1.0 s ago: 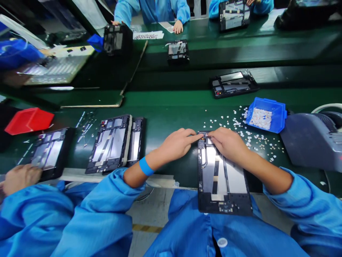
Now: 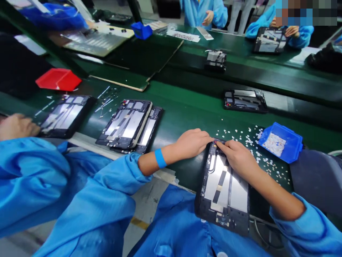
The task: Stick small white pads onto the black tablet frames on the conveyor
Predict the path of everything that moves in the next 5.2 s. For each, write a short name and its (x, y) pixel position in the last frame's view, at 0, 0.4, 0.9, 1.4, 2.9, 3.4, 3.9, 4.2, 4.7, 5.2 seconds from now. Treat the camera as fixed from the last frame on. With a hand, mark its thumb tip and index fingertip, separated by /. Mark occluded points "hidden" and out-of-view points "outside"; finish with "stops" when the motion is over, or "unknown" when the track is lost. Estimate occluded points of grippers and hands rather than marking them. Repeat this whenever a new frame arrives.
left hand: (207, 143)/(213, 141) (209, 146)/(215, 143) (211, 141)/(219, 140) (220, 147)/(225, 146) (214, 140)/(214, 144) (217, 139)/(217, 144) (218, 139)/(217, 143) (217, 140)/(217, 143) (215, 138)/(216, 136) (213, 154)/(220, 148)
right hand: (225, 151)/(215, 144) (226, 149)/(216, 143) outside (341, 218)/(340, 225) (228, 147)/(220, 143) stops

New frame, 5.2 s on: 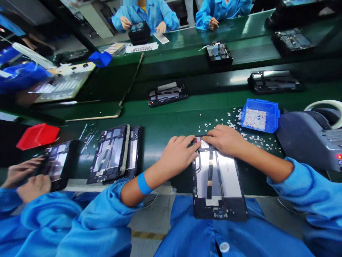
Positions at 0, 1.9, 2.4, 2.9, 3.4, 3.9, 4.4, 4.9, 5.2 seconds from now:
black tablet frame with silver panel: (168, 94) (166, 111) (216, 174) (216, 182) stops
left hand: (196, 154)/(201, 145) (165, 116)/(166, 118) (198, 176)/(201, 161) (191, 161)/(193, 149) (197, 147)/(201, 147) (198, 151)/(200, 149) (200, 152)/(204, 154) (198, 150)/(200, 151) (197, 149)/(194, 149)

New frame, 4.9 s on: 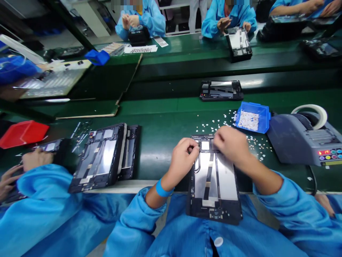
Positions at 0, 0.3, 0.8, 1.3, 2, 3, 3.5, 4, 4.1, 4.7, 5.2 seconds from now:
left hand: (197, 148)/(198, 149) (195, 147)/(193, 148) (195, 150)/(197, 150) (195, 149)/(196, 150) (188, 145)/(193, 140) (188, 145)/(198, 142) (189, 147)/(196, 142) (198, 144)/(211, 136) (199, 146)/(209, 139) (223, 158)/(224, 150) (192, 149)/(193, 151)
right hand: (222, 135)/(221, 139) (244, 128)/(241, 128) (203, 146)/(203, 149) (209, 142)/(208, 146) (202, 138)/(204, 145) (206, 147)/(199, 146) (225, 148)/(216, 144) (332, 163)/(323, 167) (328, 161)/(322, 165) (240, 156)/(239, 158) (213, 143)/(205, 140)

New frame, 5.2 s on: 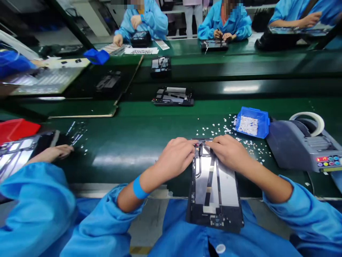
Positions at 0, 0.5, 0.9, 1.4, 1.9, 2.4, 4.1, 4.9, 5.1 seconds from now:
black tablet frame with silver panel: (215, 186) (215, 186) (215, 186) (215, 186) (215, 186) (215, 186) hidden (120, 158) (120, 158)
left hand: (193, 153)/(194, 155) (195, 154)/(198, 154) (196, 144)/(198, 147) (200, 142)/(200, 146) (199, 142)/(200, 146) (197, 144)/(198, 140) unknown
right hand: (214, 147)/(206, 144) (211, 147)/(204, 144) (211, 146)/(204, 144) (213, 146)/(204, 144) (212, 146)/(204, 144) (212, 146)/(203, 143) (216, 153)/(209, 148) (201, 145)/(194, 145) (198, 148)/(196, 148)

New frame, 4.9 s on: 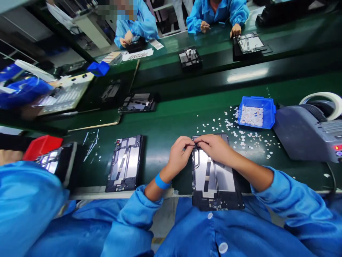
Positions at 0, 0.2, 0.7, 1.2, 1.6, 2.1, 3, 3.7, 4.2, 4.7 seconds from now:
left hand: (191, 145)/(194, 146) (192, 144)/(192, 143) (192, 146)/(194, 142) (194, 149)/(195, 142) (195, 146)/(192, 138) (196, 149)/(193, 139) (186, 145)/(190, 141) (190, 144)/(196, 138) (190, 144)/(196, 138) (187, 143)/(193, 138)
right hand: (200, 143)/(194, 144) (198, 147)/(196, 147) (198, 145)/(195, 147) (204, 143)/(203, 147) (232, 130)/(230, 133) (202, 145)/(201, 147) (200, 136)/(204, 142) stops

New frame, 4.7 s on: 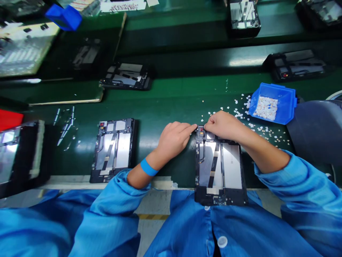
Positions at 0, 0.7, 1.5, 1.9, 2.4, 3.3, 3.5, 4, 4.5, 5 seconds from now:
left hand: (190, 133)/(197, 128) (193, 134)/(201, 130) (198, 135)/(199, 133) (188, 131)/(202, 129) (203, 130)/(203, 129) (207, 135)/(204, 131) (203, 127)/(199, 120) (234, 159)/(237, 150) (199, 146)/(199, 149) (199, 148)/(200, 148)
right hand: (208, 127)/(212, 133) (207, 127)/(211, 133) (210, 130)/(206, 131) (210, 137)/(201, 135) (238, 130)/(231, 120) outside outside (279, 161)/(273, 163) (229, 145)/(220, 145) (215, 140)/(206, 137)

